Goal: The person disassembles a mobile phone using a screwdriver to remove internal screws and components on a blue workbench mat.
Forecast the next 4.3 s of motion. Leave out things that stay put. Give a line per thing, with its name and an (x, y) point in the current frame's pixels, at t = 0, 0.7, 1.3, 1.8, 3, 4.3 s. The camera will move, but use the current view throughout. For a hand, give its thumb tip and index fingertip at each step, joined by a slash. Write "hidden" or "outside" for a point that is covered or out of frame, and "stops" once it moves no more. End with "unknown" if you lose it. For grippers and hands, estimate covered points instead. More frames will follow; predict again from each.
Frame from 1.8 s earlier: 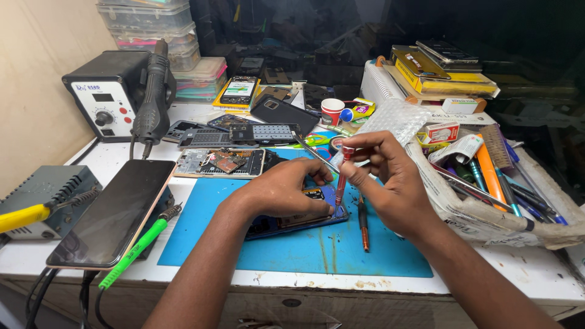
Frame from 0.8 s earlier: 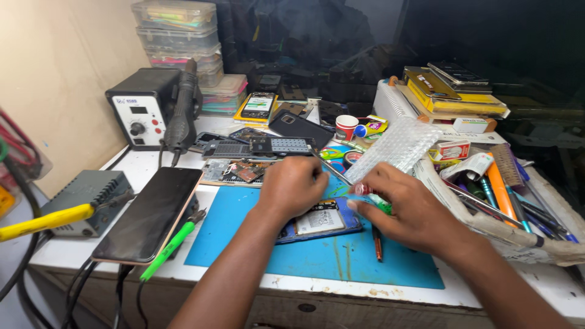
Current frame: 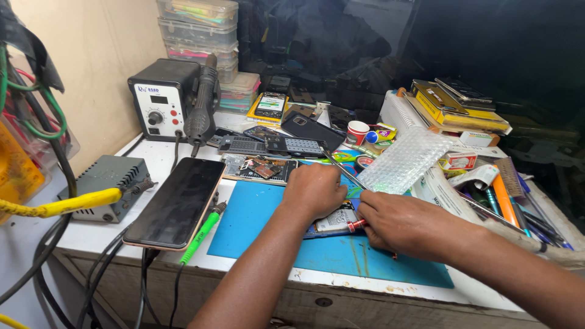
red precision screwdriver: (360, 224) (368, 161) (303, 130) (382, 201) (373, 213) (370, 203)
right hand: (367, 231)/(369, 222) (367, 177)/(371, 161) (300, 139)/(306, 137) (380, 214)/(372, 200) (379, 222)/(382, 214) (370, 212)/(362, 203)

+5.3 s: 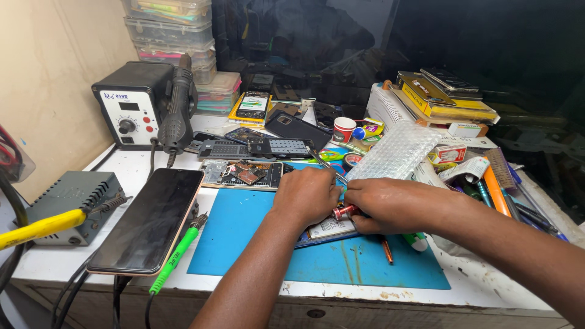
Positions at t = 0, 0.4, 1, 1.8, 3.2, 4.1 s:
red precision screwdriver: (347, 211) (362, 191) (363, 208) (349, 205) (358, 201) (374, 209)
right hand: (356, 222)/(359, 213) (361, 206)/(360, 195) (366, 218)/(350, 209) (359, 220)/(352, 207) (357, 222)/(350, 209) (368, 222)/(363, 213)

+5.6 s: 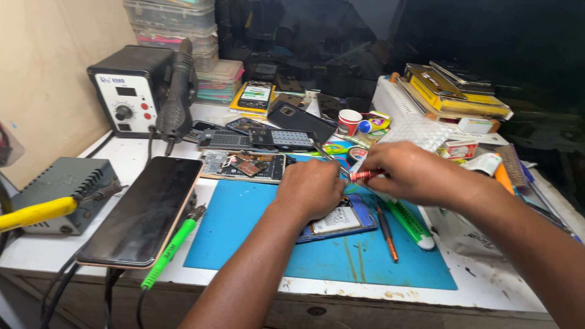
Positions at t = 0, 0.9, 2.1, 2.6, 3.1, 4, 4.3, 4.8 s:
red precision screwdriver: (367, 175) (379, 140) (373, 167) (371, 168) (368, 168) (370, 165) (375, 161) (387, 157)
left hand: (345, 184)/(332, 184) (347, 182)/(332, 183) (342, 182)/(324, 185) (342, 183)/(326, 186) (344, 183)/(327, 185) (344, 182)/(329, 184) (345, 182)/(334, 177) (333, 164)/(327, 163)
right hand: (367, 184)/(359, 170) (373, 139)/(393, 112) (366, 159)/(379, 135) (371, 156)/(372, 136) (368, 157)/(368, 138) (373, 153)/(371, 132) (375, 150)/(383, 125) (383, 144)/(389, 117)

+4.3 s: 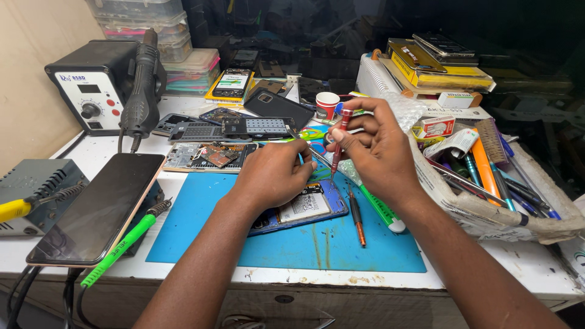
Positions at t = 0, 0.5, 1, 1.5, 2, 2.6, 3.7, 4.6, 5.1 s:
red precision screwdriver: (339, 144) (351, 140) (334, 140) (273, 184) (272, 186) (272, 185) (273, 189) (271, 184) (289, 139)
left hand: (313, 168)/(303, 163) (300, 151)/(295, 149) (261, 132)/(251, 142) (279, 171)/(269, 164) (277, 172)/(269, 163) (276, 164)/(266, 164) (280, 172)/(271, 163) (278, 165)/(270, 162) (253, 131)/(247, 146)
right hand: (337, 134)/(345, 106) (346, 127)/(351, 97) (334, 125)/(354, 104) (267, 180)/(278, 152) (266, 180)/(275, 152) (268, 183)/(275, 152) (273, 187)/(276, 159) (274, 184)/(276, 156) (290, 134)/(300, 97)

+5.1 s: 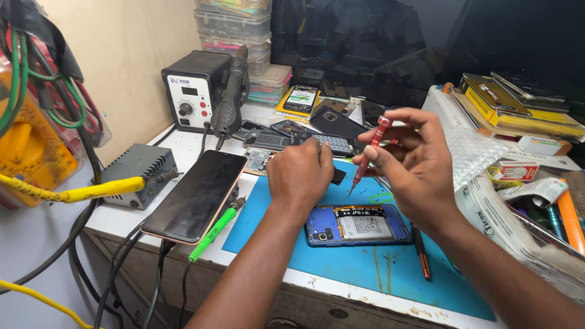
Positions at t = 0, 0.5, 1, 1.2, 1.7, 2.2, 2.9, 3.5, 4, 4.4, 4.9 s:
red precision screwdriver: (367, 156) (349, 172) (347, 173) (346, 174) (345, 174) (344, 175) (345, 177) (347, 172) (335, 184) (330, 183) (318, 179)
left hand: (327, 143)/(317, 156) (325, 144)/(314, 158) (327, 147)/(317, 161) (328, 149)/(317, 162) (329, 155)/(315, 164) (329, 155)/(315, 165) (330, 155)/(316, 166) (325, 159)/(312, 167) (323, 161)/(308, 170) (322, 159)/(306, 171) (306, 150)/(293, 161)
right hand: (370, 152)/(386, 119) (349, 170)/(365, 148) (350, 170)/(363, 147) (352, 172)/(361, 147) (349, 170)/(357, 151) (357, 167)/(356, 150) (346, 171)/(354, 150) (346, 176)/(357, 147) (335, 192)/(351, 161) (335, 190)/(344, 162) (317, 172)/(322, 150)

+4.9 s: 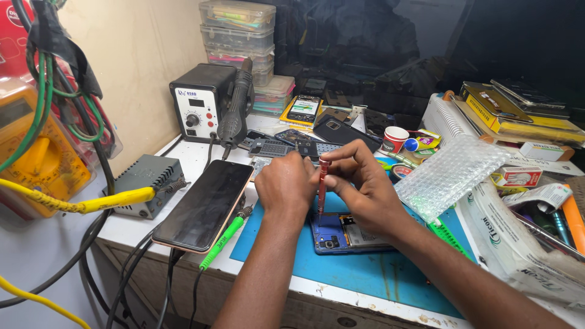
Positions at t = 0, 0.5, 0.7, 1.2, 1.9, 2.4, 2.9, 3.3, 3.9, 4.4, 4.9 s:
left hand: (309, 160)/(297, 171) (314, 162)/(299, 175) (315, 163)/(300, 175) (313, 161)/(303, 176) (308, 162)/(302, 181) (312, 162)/(301, 178) (321, 238)/(297, 198) (321, 243)/(288, 189) (319, 242)/(289, 190) (324, 242)/(293, 194) (323, 242)/(292, 195)
right hand: (321, 182)/(326, 160) (328, 185)/(334, 163) (326, 187)/(331, 163) (333, 185)/(344, 157) (331, 185)/(346, 161) (331, 185)/(342, 161) (316, 186)/(323, 157) (311, 184)/(321, 151) (313, 190)/(321, 156) stops

